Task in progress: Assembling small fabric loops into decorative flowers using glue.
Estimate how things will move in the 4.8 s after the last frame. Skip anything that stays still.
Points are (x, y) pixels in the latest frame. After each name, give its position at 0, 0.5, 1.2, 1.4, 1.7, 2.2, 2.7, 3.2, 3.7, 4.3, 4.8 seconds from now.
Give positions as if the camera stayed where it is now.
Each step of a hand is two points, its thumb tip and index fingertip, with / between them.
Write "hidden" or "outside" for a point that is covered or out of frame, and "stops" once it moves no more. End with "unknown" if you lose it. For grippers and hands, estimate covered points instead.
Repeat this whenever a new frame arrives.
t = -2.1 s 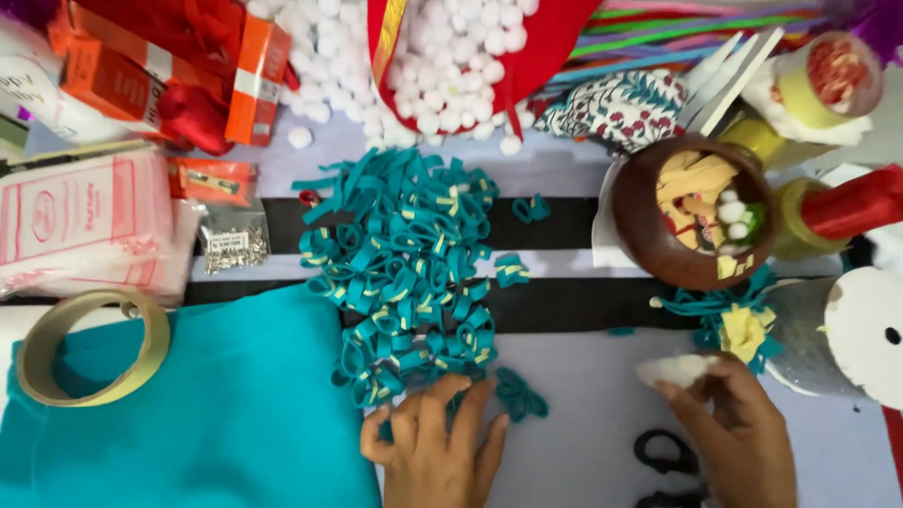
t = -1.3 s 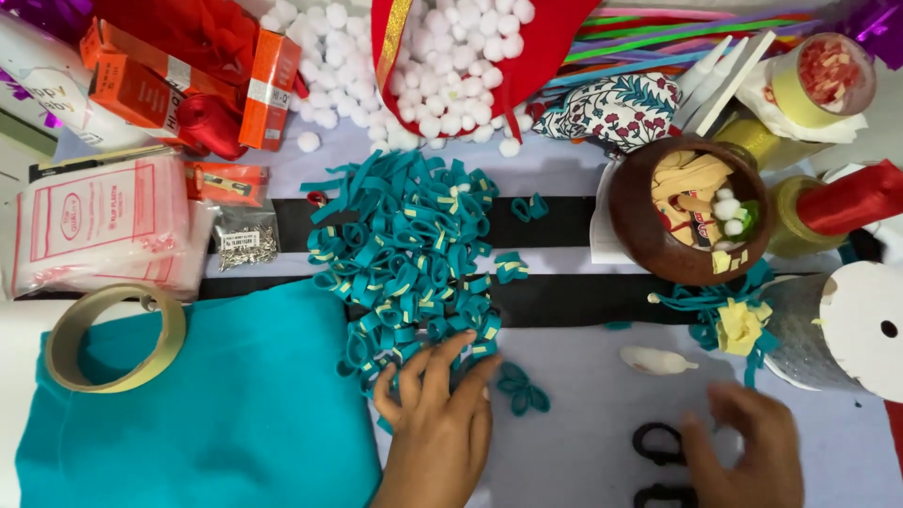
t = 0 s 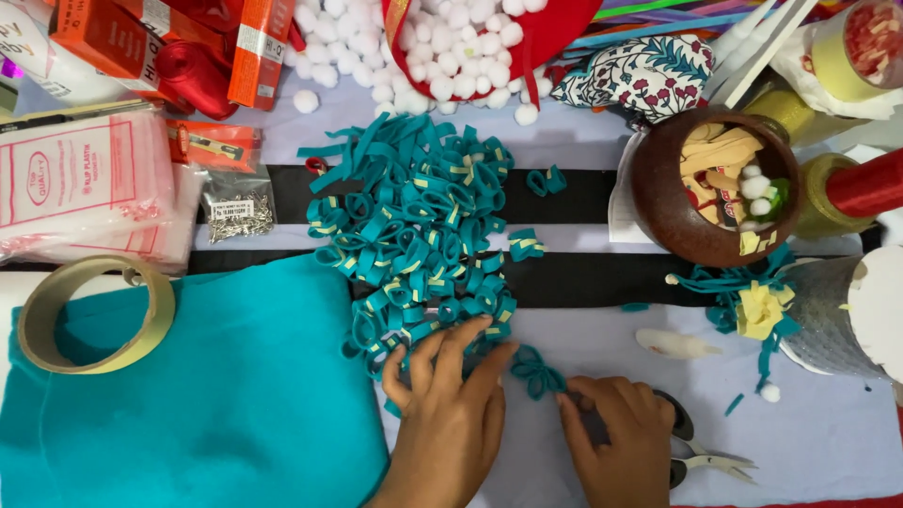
teal fabric loop flower: (536, 373) (536, 373) (536, 373) (536, 373) (536, 373) (536, 373) (536, 373) (535, 372) (539, 381) (535, 379) (542, 398)
left hand: (492, 389)/(513, 349) (491, 387)/(512, 348) (491, 383)/(509, 343) (481, 386)/(518, 340) (503, 356)/(533, 337) (502, 350)/(523, 343) (495, 374)/(511, 348) (525, 399)/(501, 361) (513, 405)/(505, 372) (514, 401)/(516, 384) (517, 418)/(522, 398)
right hand: (562, 398)/(568, 383) (565, 403)/(570, 379) (567, 407)/(574, 378) (567, 406)/(575, 376) (564, 408)/(574, 378) (558, 405)/(570, 385) (556, 411)/(567, 397) (559, 404)/(568, 386) (554, 424)/(563, 405) (577, 422)/(585, 407) (609, 419)/(611, 409)

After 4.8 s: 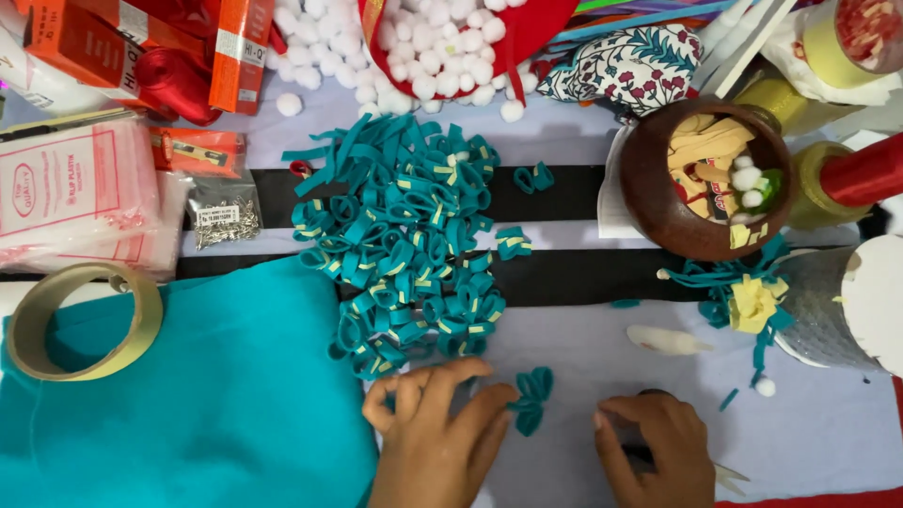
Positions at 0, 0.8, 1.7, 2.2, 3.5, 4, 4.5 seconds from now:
teal fabric loop flower: (531, 399) (514, 387) stops
small teal fabric loop: hidden hidden hidden hidden (536, 329) (559, 448) (564, 465)
left hand: (506, 420)/(510, 400) (472, 409)/(477, 382) (452, 427)/(450, 402) (460, 430)/(450, 397) (464, 335)/(459, 286) (531, 472)/(528, 447) (551, 489)/(543, 458)
right hand: (601, 418)/(603, 408) (555, 405)/(548, 361) (515, 393)/(506, 363) (498, 304)/(486, 309) (540, 334)/(540, 333) (588, 466)/(569, 448) (583, 470)/(570, 456)

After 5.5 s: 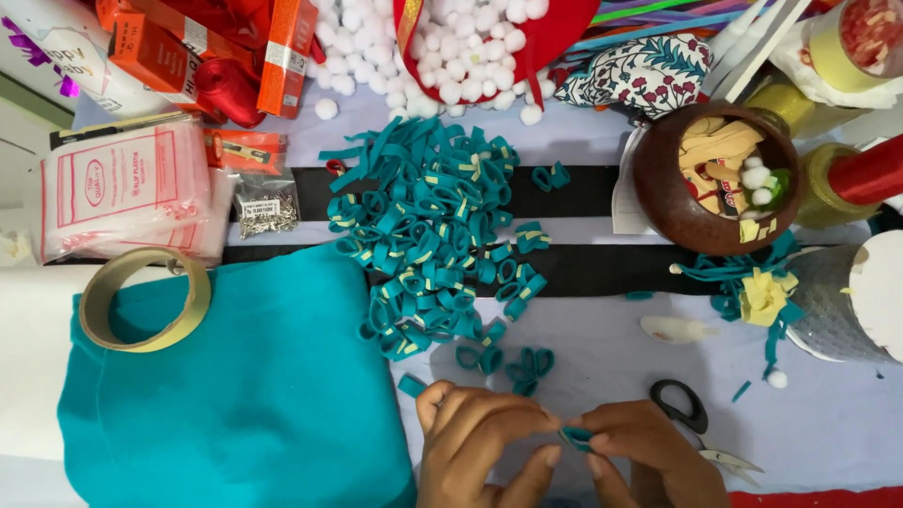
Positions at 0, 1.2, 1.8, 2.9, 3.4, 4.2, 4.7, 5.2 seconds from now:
small teal fabric loop: (576, 437) (571, 428) (583, 455) (600, 466) (603, 472) (594, 436) (575, 381) (574, 365)
left hand: (556, 440)/(553, 423) (567, 438)/(566, 417) (573, 470)/(574, 446) (595, 489)/(585, 475) (586, 478)/(582, 469) (583, 469)/(576, 415) (514, 404)/(523, 379) (502, 392)/(509, 376)
right hand: (592, 449)/(591, 423) (587, 432)/(578, 425) (588, 462)/(575, 441) (608, 476)/(595, 461) (615, 479)/(602, 437) (610, 457)/(601, 440) (579, 405)/(576, 383) (583, 382)/(573, 369)

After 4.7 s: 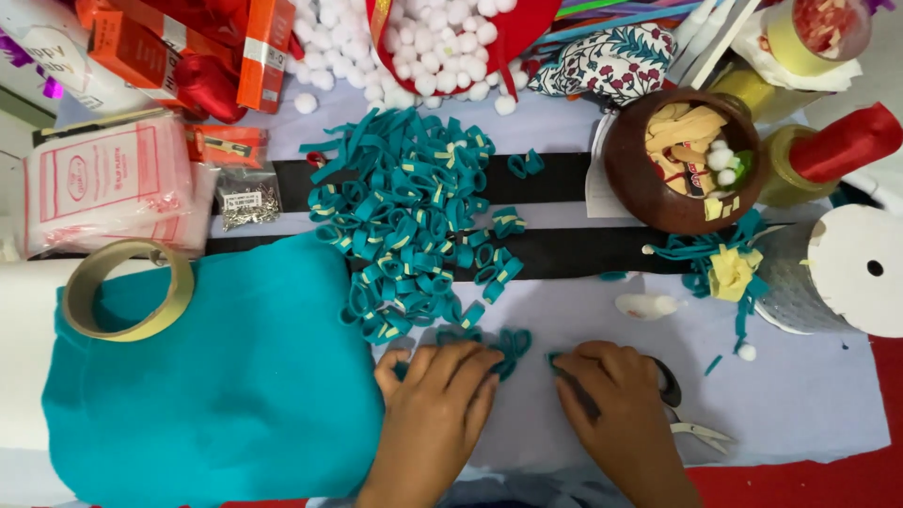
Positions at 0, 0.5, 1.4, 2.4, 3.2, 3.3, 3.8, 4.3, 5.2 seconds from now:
small teal fabric loop: (556, 361) (551, 340) (531, 288) (535, 358) (534, 361) (538, 362) (528, 362) stops
left hand: (494, 380)/(502, 356) (481, 367)/(488, 352) (465, 366)/(475, 351) (523, 381)/(513, 351) (504, 395)/(494, 342) (502, 396)/(496, 347) (501, 381)/(496, 349) (503, 385)/(494, 357) (497, 378)/(500, 357)
right hand: (560, 384)/(557, 363) (562, 359)/(553, 347) (545, 302)/(534, 292) (571, 378)/(551, 361) (548, 386)/(545, 373) (550, 388)/(552, 380) (536, 390)/(537, 381) (537, 392)/(537, 372) (541, 392)/(537, 384)

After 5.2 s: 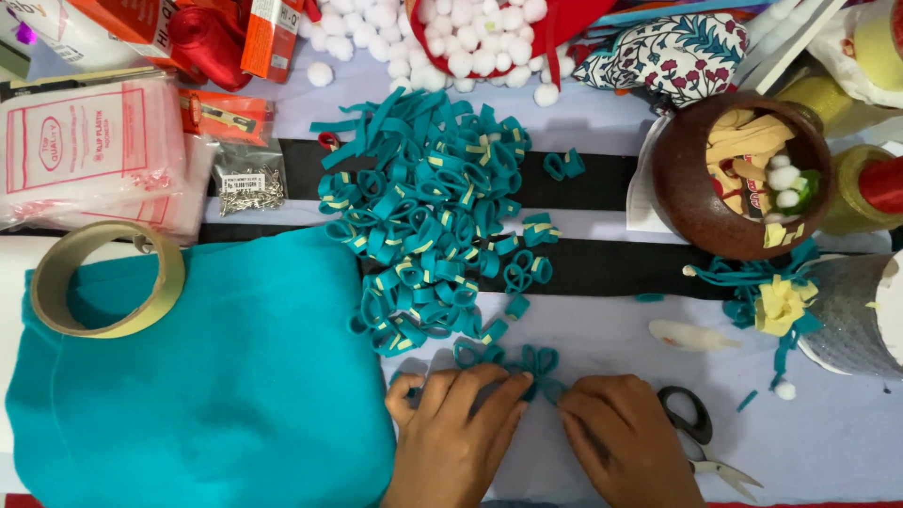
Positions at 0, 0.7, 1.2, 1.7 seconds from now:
left hand: (520, 402)/(525, 379) (525, 407)/(512, 367) (502, 403)/(507, 389) (503, 403)/(510, 384)
right hand: (563, 416)/(559, 406) (556, 417)/(559, 393) (644, 402)/(641, 396) (552, 399)/(561, 376)

